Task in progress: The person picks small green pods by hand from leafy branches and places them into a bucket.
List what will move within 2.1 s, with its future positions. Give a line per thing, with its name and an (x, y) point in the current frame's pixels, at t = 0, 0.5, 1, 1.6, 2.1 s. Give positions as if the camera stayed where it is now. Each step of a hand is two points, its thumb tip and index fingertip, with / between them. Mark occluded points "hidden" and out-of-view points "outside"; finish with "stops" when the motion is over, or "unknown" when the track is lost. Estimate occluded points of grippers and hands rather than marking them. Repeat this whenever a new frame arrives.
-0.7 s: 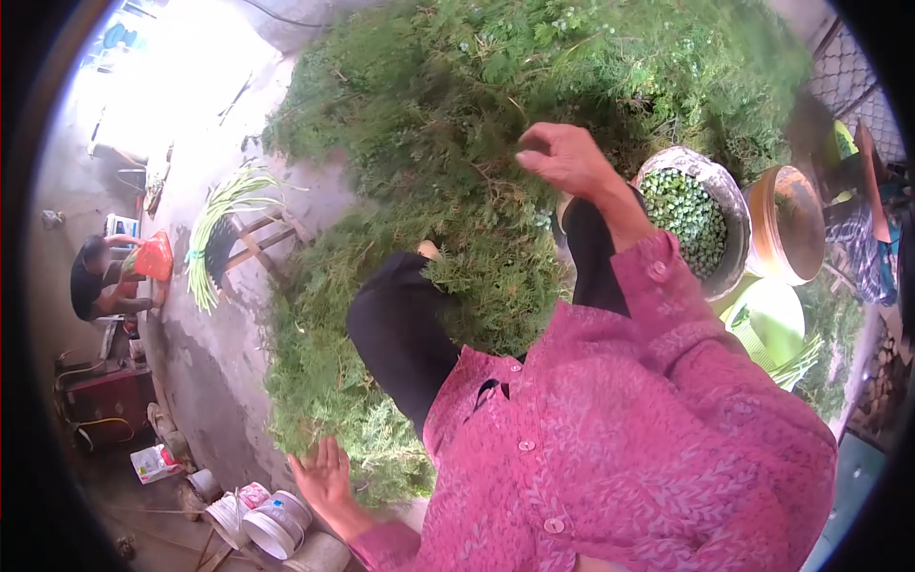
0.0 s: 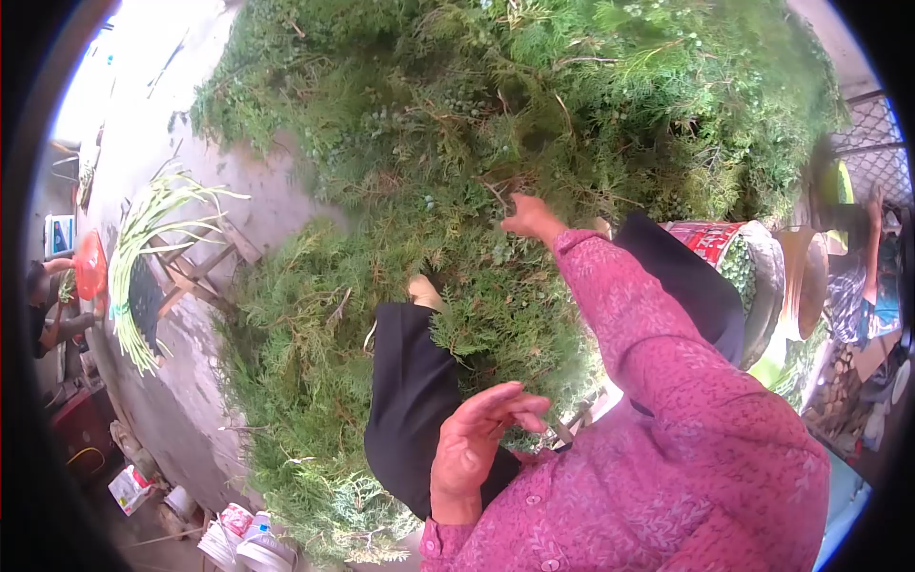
leafy cypress branch with green pods: (469, 225) (513, 277) (586, 534) outside outside
left hand: (471, 452)/(517, 381) (514, 440)/(540, 396) (518, 546)/(545, 516) outside/(551, 570) (608, 555)/(613, 537)
right hand: (507, 218)/(513, 196) (553, 249)/(550, 234) (559, 547)/(548, 570) (682, 560)/(681, 536) outside

